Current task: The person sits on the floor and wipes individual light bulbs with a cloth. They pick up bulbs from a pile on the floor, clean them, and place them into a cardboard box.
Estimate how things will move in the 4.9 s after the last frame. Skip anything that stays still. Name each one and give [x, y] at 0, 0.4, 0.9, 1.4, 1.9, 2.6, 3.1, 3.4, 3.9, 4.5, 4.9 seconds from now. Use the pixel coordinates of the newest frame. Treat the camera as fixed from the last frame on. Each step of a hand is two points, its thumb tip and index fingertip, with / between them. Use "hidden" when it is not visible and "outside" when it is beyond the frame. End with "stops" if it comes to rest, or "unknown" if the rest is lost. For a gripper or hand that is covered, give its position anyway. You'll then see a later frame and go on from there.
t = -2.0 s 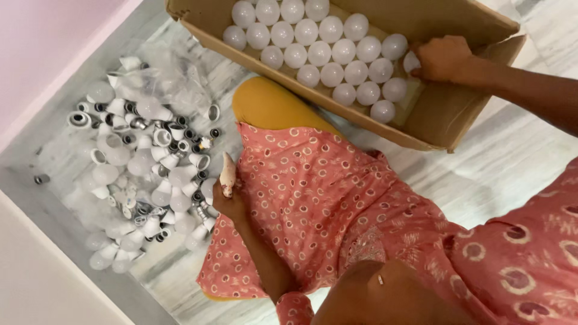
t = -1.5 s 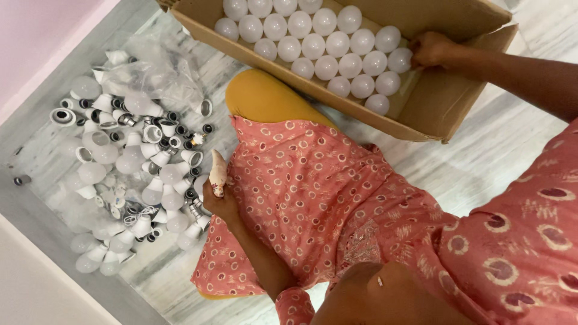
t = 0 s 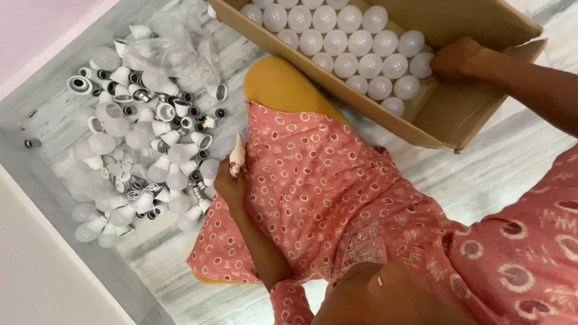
cream floral cloth: [237, 155] [237, 155] [238, 155] [251, 164] [196, 179] [174, 134] [169, 183] [188, 185] [157, 189] [189, 158] [204, 168]
white light bulb: [422, 65] [401, 57] stops
white light bulb: hidden hidden hidden hidden hidden hidden hidden hidden [173, 189] [188, 169] [189, 168]
left hand: [237, 166]/[232, 154] [238, 167]/[232, 153] [239, 165]/[232, 152] [250, 168]/[244, 155] [192, 195]/[173, 196] [146, 161]/[143, 161] [183, 193]/[184, 182] [194, 188]/[204, 180] [200, 189]/[189, 175] [205, 196]/[191, 168] [210, 178]/[207, 158]
right hand: [435, 67]/[431, 58] [432, 76]/[429, 70] [426, 57]/[423, 53] [287, 119]/[275, 110] [197, 183]/[189, 174] [188, 135]/[166, 121] [194, 193]/[180, 194] [191, 188]/[187, 186] [185, 195]/[167, 185] [179, 157]/[171, 158] [191, 176]/[188, 176]

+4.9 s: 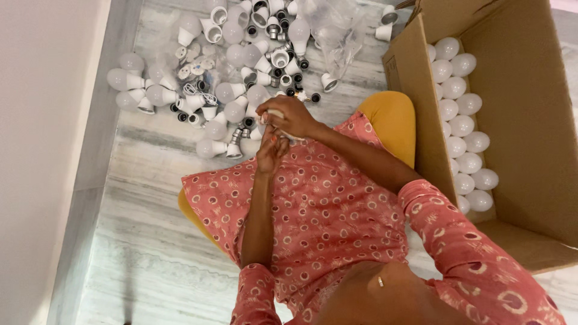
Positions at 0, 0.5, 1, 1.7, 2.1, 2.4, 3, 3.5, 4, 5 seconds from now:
cream floral cloth: [278, 122] [253, 97] [279, 113] [268, 123] [274, 135] [276, 115] [282, 126] [286, 135] [280, 103] [274, 157]
white light bulb: [268, 111] [267, 112] [267, 112] [260, 125] [257, 135] [265, 123] [265, 114] [263, 123] [256, 118] [260, 126]
left hand: [270, 134]/[279, 119] [274, 132]/[272, 118] [289, 137]/[265, 113] [252, 124]/[245, 118] [239, 123]/[235, 120] [270, 127]/[255, 118] [263, 127]/[256, 110] [252, 126]/[254, 114] [260, 128]/[244, 111] [272, 138]/[256, 116]
right hand: [266, 118]/[260, 116] [262, 122]/[256, 102] [272, 99]/[261, 100] [258, 124]/[252, 101] [259, 123]/[261, 92] [269, 107]/[271, 88] [283, 124]/[264, 87] [281, 126]/[266, 99] [280, 106]/[276, 94] [268, 141]/[258, 125]

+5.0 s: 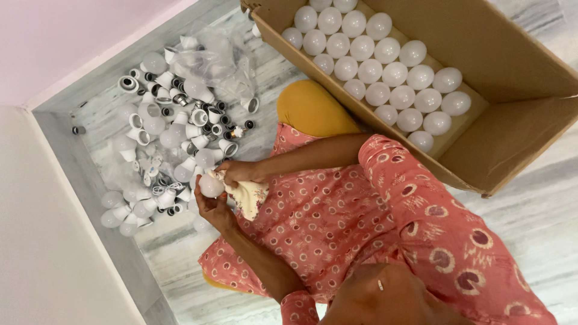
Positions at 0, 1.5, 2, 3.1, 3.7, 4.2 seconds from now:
cream floral cloth: [246, 193] [244, 184] [236, 188] [243, 181] [205, 149] [250, 187]
white light bulb: [211, 184] [210, 183] [200, 186] [209, 184] [201, 192] [215, 193]
left hand: [224, 190]/[200, 182] [220, 194]/[200, 184] [207, 197]/[187, 186] [224, 189]/[198, 186] [213, 194]/[195, 190] [215, 200]/[197, 193]
right hand: [230, 186]/[213, 181] [228, 186]/[214, 182] [214, 188]/[207, 182] [220, 182]/[215, 179] [210, 153]/[200, 143] [235, 187]/[223, 191]

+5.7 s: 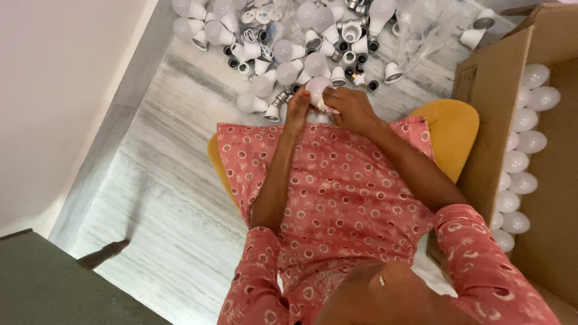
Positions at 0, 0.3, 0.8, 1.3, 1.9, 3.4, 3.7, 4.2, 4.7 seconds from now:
cream floral cloth: [329, 107] [332, 128] [327, 113] [332, 121] [319, 108] [309, 96] [315, 113] [320, 110] [324, 103]
left hand: [316, 101]/[312, 85] [314, 100]/[312, 83] [312, 99]/[310, 85] [316, 93]/[315, 80] [314, 91]/[316, 77] [298, 99]/[310, 92] [306, 114]/[319, 111] [333, 117]/[335, 119] [304, 99]/[316, 98]
right hand: [332, 111]/[322, 100] [327, 109]/[321, 96] [329, 117]/[326, 109] [329, 116]/[323, 103] [336, 112]/[319, 99] [306, 109]/[303, 97] [317, 88]/[317, 91] [326, 95]/[322, 87] [321, 111]/[314, 98]

